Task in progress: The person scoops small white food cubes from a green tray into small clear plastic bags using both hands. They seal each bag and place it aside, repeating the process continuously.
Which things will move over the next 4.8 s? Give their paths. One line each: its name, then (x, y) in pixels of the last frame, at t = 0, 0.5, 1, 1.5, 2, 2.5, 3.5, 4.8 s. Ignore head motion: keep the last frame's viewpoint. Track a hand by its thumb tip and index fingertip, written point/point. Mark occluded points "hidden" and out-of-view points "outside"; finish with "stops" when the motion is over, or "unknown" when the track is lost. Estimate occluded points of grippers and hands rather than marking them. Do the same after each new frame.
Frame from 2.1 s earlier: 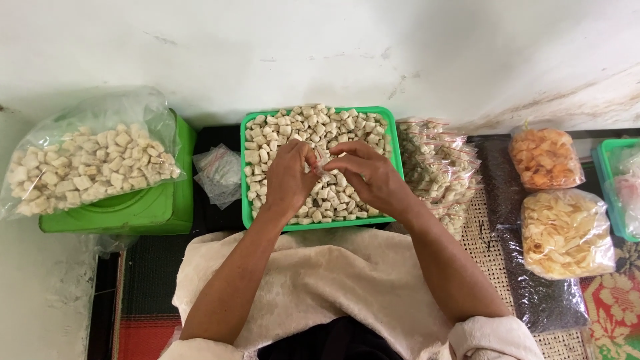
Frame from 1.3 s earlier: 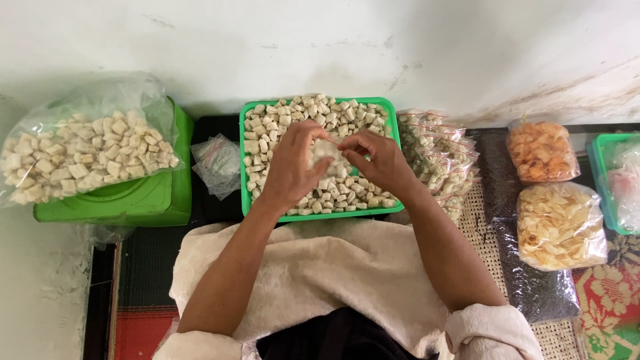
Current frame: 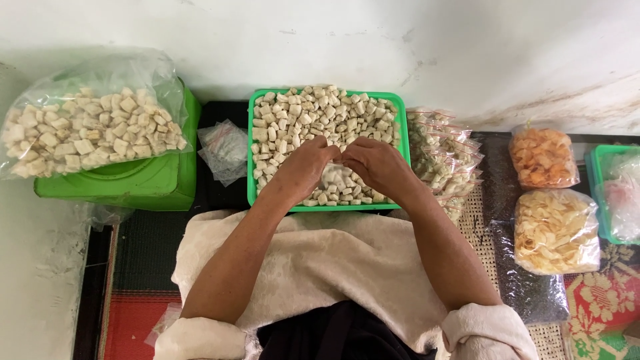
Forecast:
small clear zip bag with red stripe: (335, 173) (337, 166) (319, 136) (323, 145) (336, 148) (333, 158) (319, 136) (337, 160)
left hand: (321, 164)/(335, 164) (329, 169)/(328, 166) (299, 138)/(307, 134) (302, 146)/(312, 144) (314, 159)/(326, 155) (316, 158)/(326, 156) (303, 144)/(310, 139) (321, 157)/(326, 156)
right hand: (346, 162)/(345, 162) (351, 159)/(349, 161) (351, 182)/(338, 165) (357, 165)/(354, 159) (350, 142)/(339, 135) (347, 150)/(337, 152) (336, 183)/(325, 174) (343, 150)/(340, 146)

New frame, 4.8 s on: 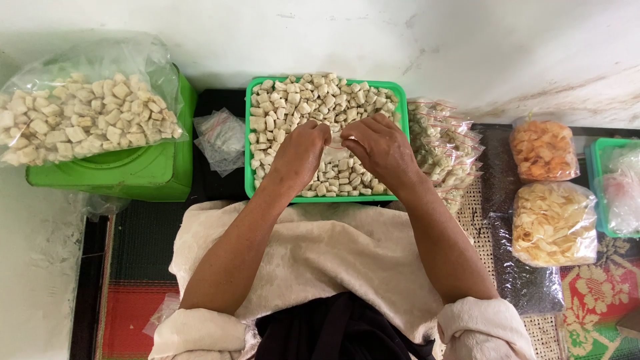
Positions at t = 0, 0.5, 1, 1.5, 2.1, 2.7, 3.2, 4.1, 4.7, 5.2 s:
left hand: (320, 146)/(325, 145) (318, 142)/(321, 141) (314, 142)/(317, 141) (312, 142)/(316, 141) (307, 141)/(311, 139) (321, 149)/(326, 150) (322, 151)/(326, 153) (318, 145)/(321, 144) (316, 147)/(321, 144) (323, 150)/(329, 150)
right hand: (343, 139)/(340, 135) (372, 121)/(357, 119) (353, 168)/(347, 160) (351, 164)/(346, 152) (345, 150)/(342, 149) (346, 140)/(338, 137) (349, 158)/(348, 148) (361, 169)/(358, 159) (372, 127)/(358, 116) (342, 143)/(342, 134)

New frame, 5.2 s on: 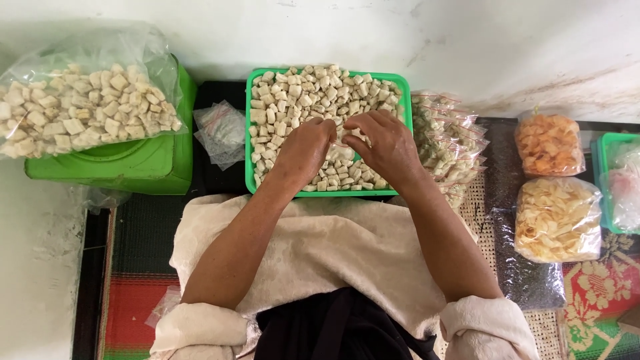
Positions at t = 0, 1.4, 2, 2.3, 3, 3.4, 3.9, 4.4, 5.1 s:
small clear zip bag with red stripe: (341, 147) (344, 137) (345, 138) (343, 138) (337, 133) (337, 133) (336, 133) (344, 137) (341, 145)
left hand: (325, 143)/(331, 143) (330, 137)/(332, 138) (331, 137)/(334, 139) (330, 137)/(334, 140) (321, 133)/(320, 135) (322, 134)/(324, 133) (321, 134)/(328, 135) (326, 141)/(333, 143) (330, 142)/(336, 147)
right hand: (344, 135)/(344, 127) (356, 147)/(354, 101) (356, 141)/(349, 109) (352, 147)/(345, 113) (367, 148)/(356, 134) (355, 150)/(351, 141) (358, 153)/(353, 146) (359, 127)/(349, 115) (363, 139)/(348, 141)

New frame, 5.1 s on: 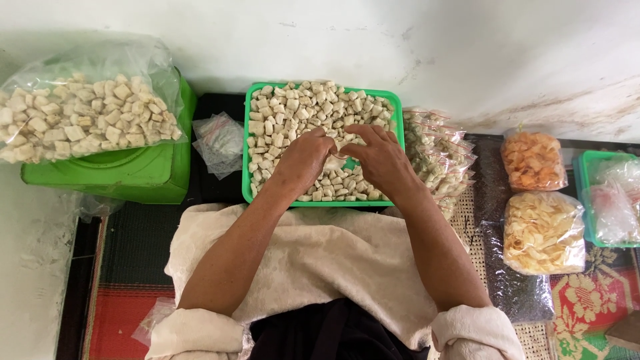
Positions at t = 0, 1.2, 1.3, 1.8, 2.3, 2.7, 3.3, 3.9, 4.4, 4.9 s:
small clear zip bag with red stripe: (337, 157) (329, 145) (333, 146) (338, 152) (333, 140) (329, 140) (334, 144) (335, 147) (324, 138) (323, 135)
left hand: (327, 154)/(332, 158) (315, 146)/(320, 147) (318, 146)/(323, 147) (324, 151)/(330, 153) (316, 141)/(320, 142) (314, 143)/(317, 143) (319, 146)/(323, 146) (320, 148)/(325, 147) (311, 141)/(314, 138) (308, 141)/(310, 138)
right hand: (358, 152)/(344, 153) (359, 144)/(357, 137) (364, 132)/(364, 122) (350, 142)/(339, 136) (362, 147)/(351, 147) (340, 163)/(339, 158) (359, 128)/(357, 119) (350, 133)/(341, 130) (334, 159)/(333, 155) (331, 163)/(324, 152)

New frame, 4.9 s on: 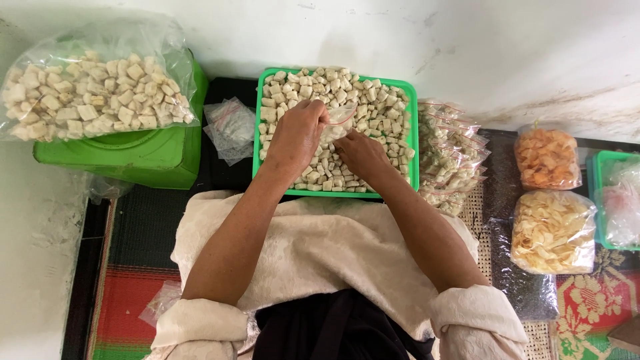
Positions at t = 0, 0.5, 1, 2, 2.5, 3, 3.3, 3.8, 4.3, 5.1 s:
small clear zip bag with red stripe: (338, 123) (338, 125) (339, 128) (345, 135) (346, 144) (346, 141) (344, 142) (341, 129) (338, 127) (344, 138)
left hand: (322, 128)/(324, 125) (322, 130)/(325, 128) (323, 133)/(325, 130) (326, 137)/(332, 137) (328, 143)/(336, 142) (327, 142)/(336, 140) (329, 139)/(337, 140) (324, 131)/(327, 131) (321, 132)/(325, 130) (329, 139)/(333, 139)
right hand: (342, 153)/(335, 141) (340, 153)/(339, 147) (341, 154)/(340, 148) (367, 122)/(363, 117) (359, 130)/(354, 132) (358, 130)/(351, 124) (355, 131)/(349, 131) (366, 142)/(361, 140) (349, 148)/(349, 146) (358, 123)/(356, 115)

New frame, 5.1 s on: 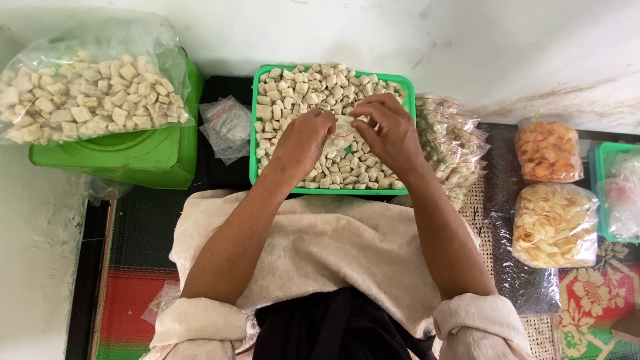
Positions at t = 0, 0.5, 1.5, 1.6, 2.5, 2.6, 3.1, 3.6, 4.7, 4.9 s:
right hand: (353, 120)/(351, 112) (351, 127)/(342, 123) (346, 152)/(348, 148) (344, 153)/(346, 147) (351, 124)/(345, 123) (354, 127)/(347, 128) (376, 116)/(356, 112) (351, 150)/(353, 140) stops

